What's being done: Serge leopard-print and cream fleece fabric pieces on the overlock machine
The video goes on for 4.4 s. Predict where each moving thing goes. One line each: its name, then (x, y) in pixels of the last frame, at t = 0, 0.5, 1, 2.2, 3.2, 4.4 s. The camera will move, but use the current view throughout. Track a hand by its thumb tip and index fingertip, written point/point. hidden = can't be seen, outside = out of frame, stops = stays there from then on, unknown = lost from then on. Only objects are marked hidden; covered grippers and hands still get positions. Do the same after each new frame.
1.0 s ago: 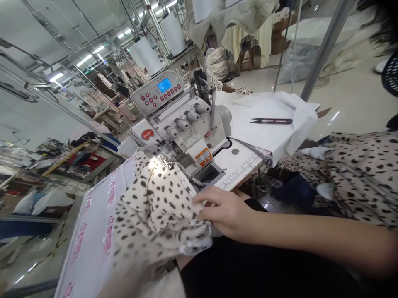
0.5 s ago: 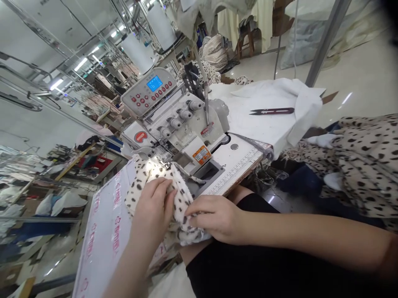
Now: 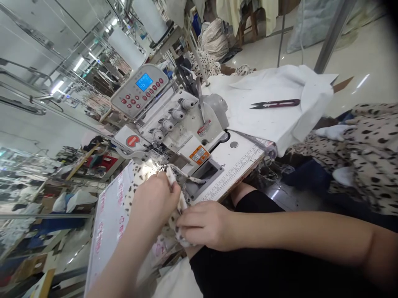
leopard-print and cream fleece piece: (174, 203) (170, 206) (170, 205) (162, 206) (159, 204) (159, 198)
left hand: (173, 181)/(167, 187) (171, 175)/(166, 185) (168, 195)/(169, 183) unknown
right hand: (186, 236)/(187, 235) (190, 220)/(184, 227) (198, 219)/(193, 231) (189, 202)/(182, 212) (174, 179)/(171, 186) (175, 226)/(171, 220)

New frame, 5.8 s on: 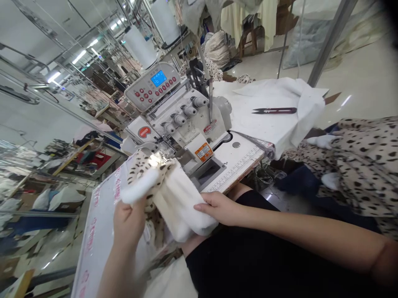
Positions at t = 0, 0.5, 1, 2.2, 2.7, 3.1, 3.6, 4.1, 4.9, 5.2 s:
leopard-print and cream fleece piece: (167, 195) (170, 187) (171, 191) (168, 197) (172, 199) (177, 200) (171, 203) (172, 200) (180, 204) (174, 201)
right hand: (196, 207)/(200, 212) (195, 214)/(187, 209) (191, 191)/(184, 183) (187, 193)/(187, 181) (186, 200)/(190, 207) (190, 201)/(196, 208) (187, 190)/(193, 197) (188, 193)/(197, 198) stops

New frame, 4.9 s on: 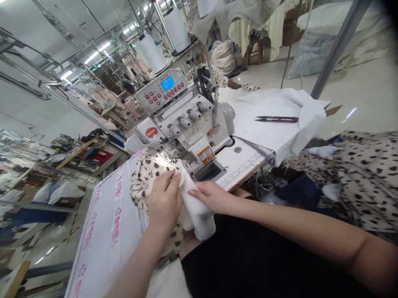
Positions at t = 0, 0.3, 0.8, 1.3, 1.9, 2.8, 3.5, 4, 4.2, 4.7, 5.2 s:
leopard-print and cream fleece piece: (180, 203) (175, 200) (177, 200) (180, 198) (171, 176) (181, 194) (182, 197) (168, 191) (167, 194) (179, 205) (178, 203)
left hand: (174, 186)/(179, 177) (172, 182)/(179, 174) (173, 179)/(172, 172) (171, 179)/(172, 177) (178, 182)/(180, 175) (175, 179)/(176, 169) (175, 175)/(176, 166) (177, 208)/(165, 195) (169, 223)/(170, 215) (183, 193)/(186, 186) (170, 178)/(171, 168)
right hand: (189, 192)/(196, 199) (189, 190)/(197, 197) (185, 187)/(197, 191) (185, 187)/(198, 191) (189, 191)/(198, 198) (187, 191)/(199, 196) (183, 186)/(194, 192) (194, 189)/(190, 176) (198, 191)/(192, 189) (188, 198)/(200, 204) (187, 190)/(198, 197)

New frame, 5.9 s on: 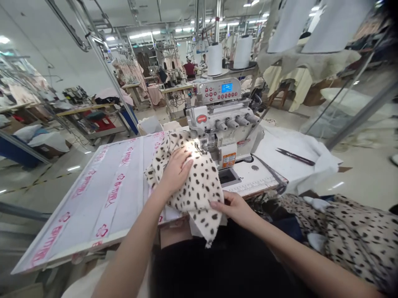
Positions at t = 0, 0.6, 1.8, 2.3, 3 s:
leopard-print and cream fleece piece: (190, 184) (183, 186) (189, 200) (196, 198) (204, 200)
left hand: (191, 162)/(191, 152) (190, 217)/(199, 210) (215, 254)/(226, 253) (224, 264)/(236, 265) (233, 270)/(251, 271)
right hand: (212, 204)/(211, 202) (214, 238)/(210, 230) (231, 273)/(231, 268) (243, 284)/(237, 274) (251, 257)/(247, 272)

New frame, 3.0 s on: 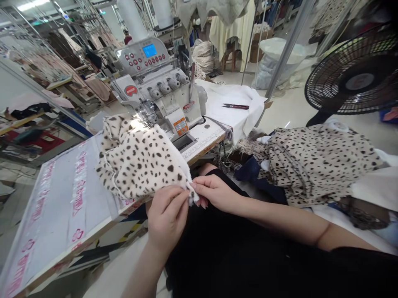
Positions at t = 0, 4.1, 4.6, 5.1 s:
leopard-print and cream fleece piece: (143, 161) (122, 129) (110, 123) (117, 127)
right hand: (189, 185)/(194, 197) (178, 146)/(169, 151) (167, 137)/(158, 139) (166, 136)/(153, 130)

